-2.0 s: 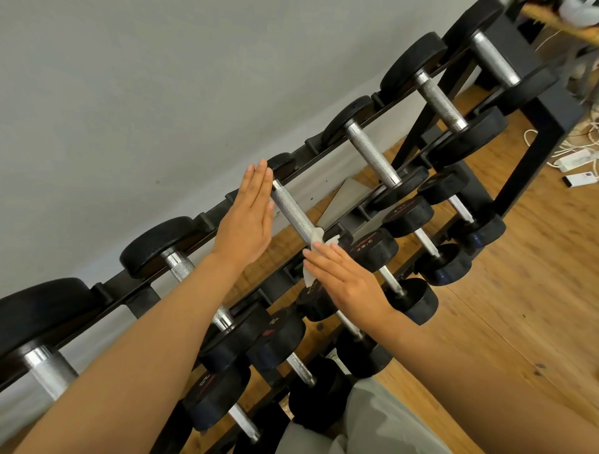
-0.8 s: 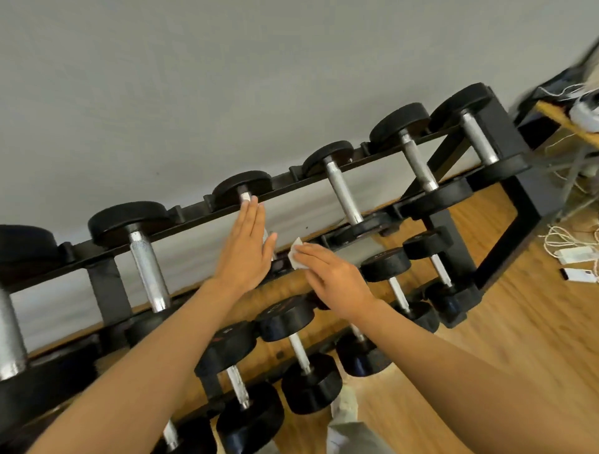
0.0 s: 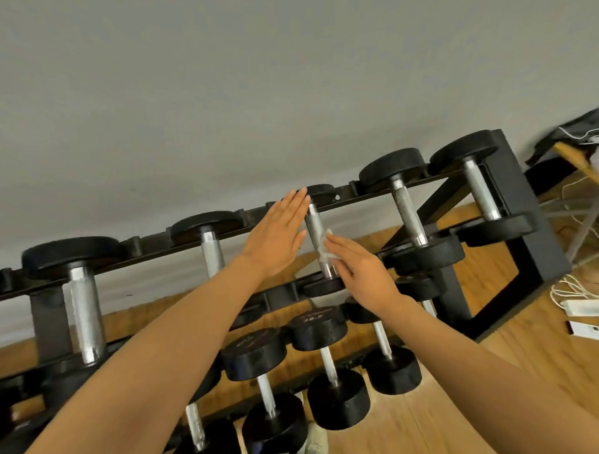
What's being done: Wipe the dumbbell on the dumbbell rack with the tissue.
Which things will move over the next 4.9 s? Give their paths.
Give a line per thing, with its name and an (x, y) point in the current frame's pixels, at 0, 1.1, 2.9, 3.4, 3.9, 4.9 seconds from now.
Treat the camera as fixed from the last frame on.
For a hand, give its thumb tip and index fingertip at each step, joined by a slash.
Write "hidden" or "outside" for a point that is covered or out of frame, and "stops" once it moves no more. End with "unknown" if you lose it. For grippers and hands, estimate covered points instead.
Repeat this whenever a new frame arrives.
white tissue: (326, 247) (316, 255) (315, 262) (317, 260) (319, 259) (322, 261)
left hand: (304, 226)/(303, 193) (281, 221)/(303, 192) unknown
right hand: (332, 261)/(326, 241) (331, 269)/(314, 268) (323, 269)/(319, 271) unknown

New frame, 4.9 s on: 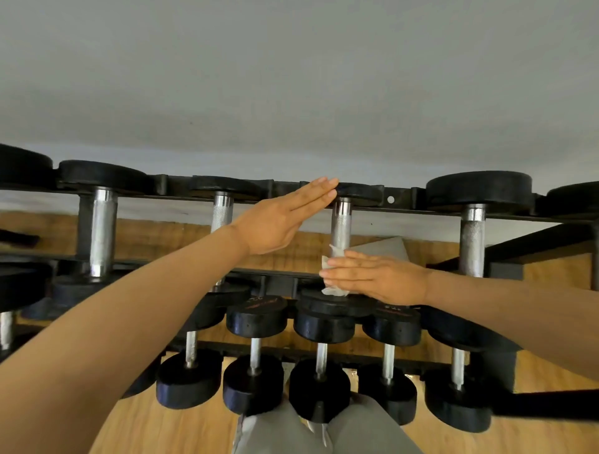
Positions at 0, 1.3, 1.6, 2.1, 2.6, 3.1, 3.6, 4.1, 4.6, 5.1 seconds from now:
white tissue: (334, 271) (332, 224) (330, 212) (341, 212) (339, 225) (339, 244) (337, 245) (333, 228) (333, 220) (331, 217)
left hand: (297, 213)/(331, 191) (301, 207)/(337, 186) (306, 197)/(346, 188) (309, 190)/(350, 188) (307, 197)/(349, 188) (310, 196)/(346, 189) (316, 209)/(349, 189) (315, 211)/(347, 195) (316, 205)/(348, 193) (319, 205)/(346, 193)
right hand: (349, 281)/(324, 272) (312, 240)/(354, 217) (317, 221)/(355, 211) (327, 215)/(354, 219) (327, 235)/(354, 242) (319, 252)/(361, 253) (315, 253)/(364, 254) (308, 234)/(356, 234) (307, 226)/(362, 225) (296, 229)/(357, 223)

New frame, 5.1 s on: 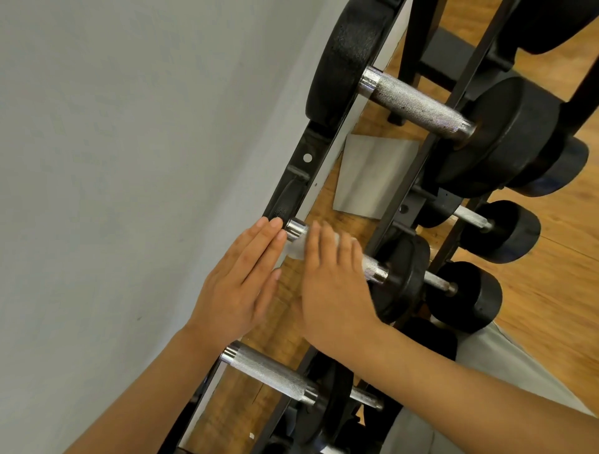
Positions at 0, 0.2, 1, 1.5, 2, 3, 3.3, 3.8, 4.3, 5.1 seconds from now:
white tissue: (298, 247) (311, 253) (319, 230) (320, 256) (328, 251) (264, 239) (252, 250) (250, 239) (257, 243) (275, 216)
left hand: (278, 261)/(277, 225) (277, 261)/(276, 226) (276, 261)/(276, 225) (274, 259)/(275, 222) (272, 301)/(256, 256) (272, 293)/(258, 255) stops
right hand: (293, 292)/(317, 221) (322, 317)/(333, 243) (280, 284)/(306, 219) (336, 293)/(337, 241) (346, 244)/(324, 219) (275, 241)/(247, 218) (264, 250)/(240, 236) (266, 246)/(246, 233) (278, 239)/(250, 230) (294, 214)/(259, 203)

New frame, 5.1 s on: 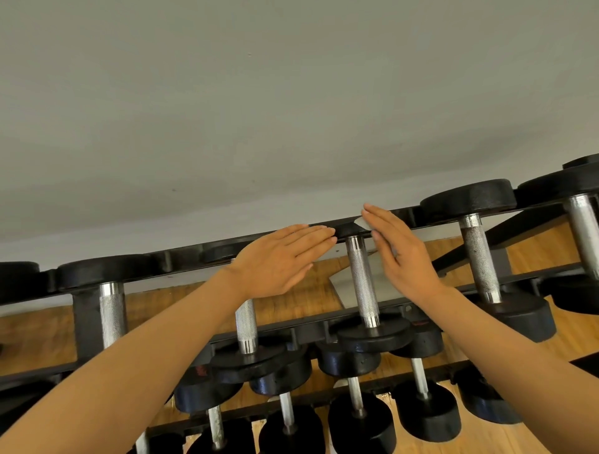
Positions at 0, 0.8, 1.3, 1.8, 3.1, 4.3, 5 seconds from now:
white tissue: (363, 224) (382, 342) (377, 336) (350, 342) (384, 347) (391, 359) (513, 342)
left hand: (311, 260)/(329, 232) (329, 272)/(351, 237) (355, 257)/(372, 223) (346, 258)/(369, 225) (352, 260)/(368, 227) (358, 255)/(367, 225) (374, 262)/(371, 222)
right hand: (374, 234)/(365, 209) (386, 369)/(378, 329) (395, 354)/(381, 319) (375, 353)/(347, 329) (380, 341)/(378, 312) (384, 338)/(368, 320) (526, 331)/(506, 311)

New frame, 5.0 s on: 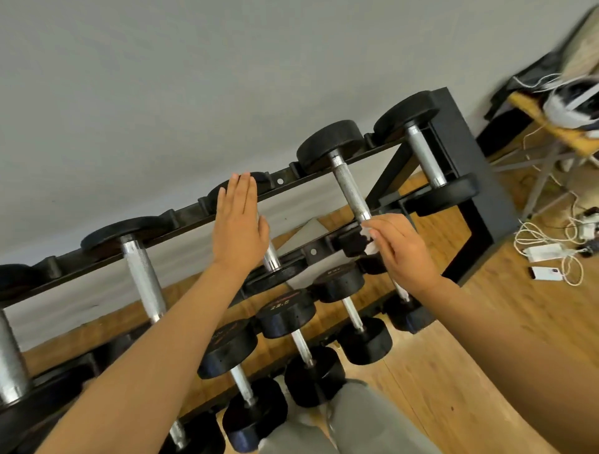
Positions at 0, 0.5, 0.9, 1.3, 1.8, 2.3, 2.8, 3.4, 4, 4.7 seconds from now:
white tissue: (370, 241) (371, 215) (381, 220) (374, 229) (363, 228) (379, 217) (386, 220) (396, 216) (390, 199) (347, 204)
left hand: (260, 212)/(247, 176) (345, 202)/(347, 171) (354, 204)/(355, 176) (355, 203)/(354, 178) (353, 205)/(355, 177) (351, 207)/(353, 180) (350, 208)/(353, 180) (353, 206)/(353, 177) (374, 230)/(358, 213) (374, 251)/(368, 231)
right hand: (372, 228)/(364, 221) (379, 225)/(367, 212) (392, 241)/(374, 223) (391, 254)/(370, 238) (377, 254)/(354, 238) (379, 248)/(360, 223) (387, 222)/(388, 195) (397, 229)/(397, 203) (395, 194)/(386, 186) (365, 213)/(352, 219)

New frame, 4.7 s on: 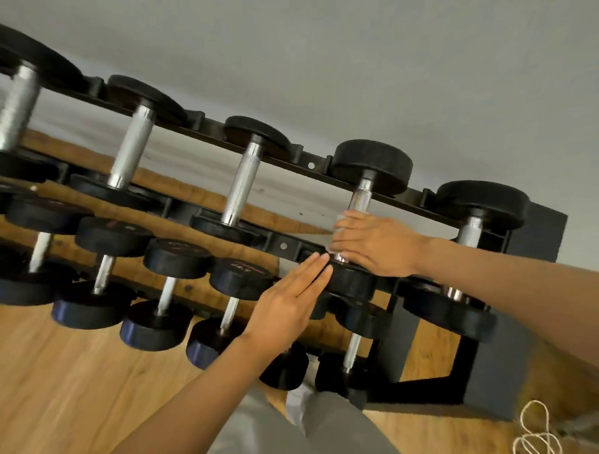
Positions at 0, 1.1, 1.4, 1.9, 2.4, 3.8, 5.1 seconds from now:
white tissue: (337, 229) (348, 224) (337, 250) (345, 223) (353, 196) (353, 210) (358, 210)
left hand: (313, 288)/(327, 266) (331, 297)/(330, 269) (335, 299)/(330, 268) (337, 305)/(330, 270) (335, 304)/(330, 269) (337, 303)/(328, 269) (302, 275)/(313, 245)
right hand: (342, 250)/(333, 248) (342, 212)/(347, 212) (338, 250)/(333, 246) (353, 222)/(342, 219) (361, 216)/(346, 198) (354, 230)/(344, 210) (334, 231)/(368, 199)

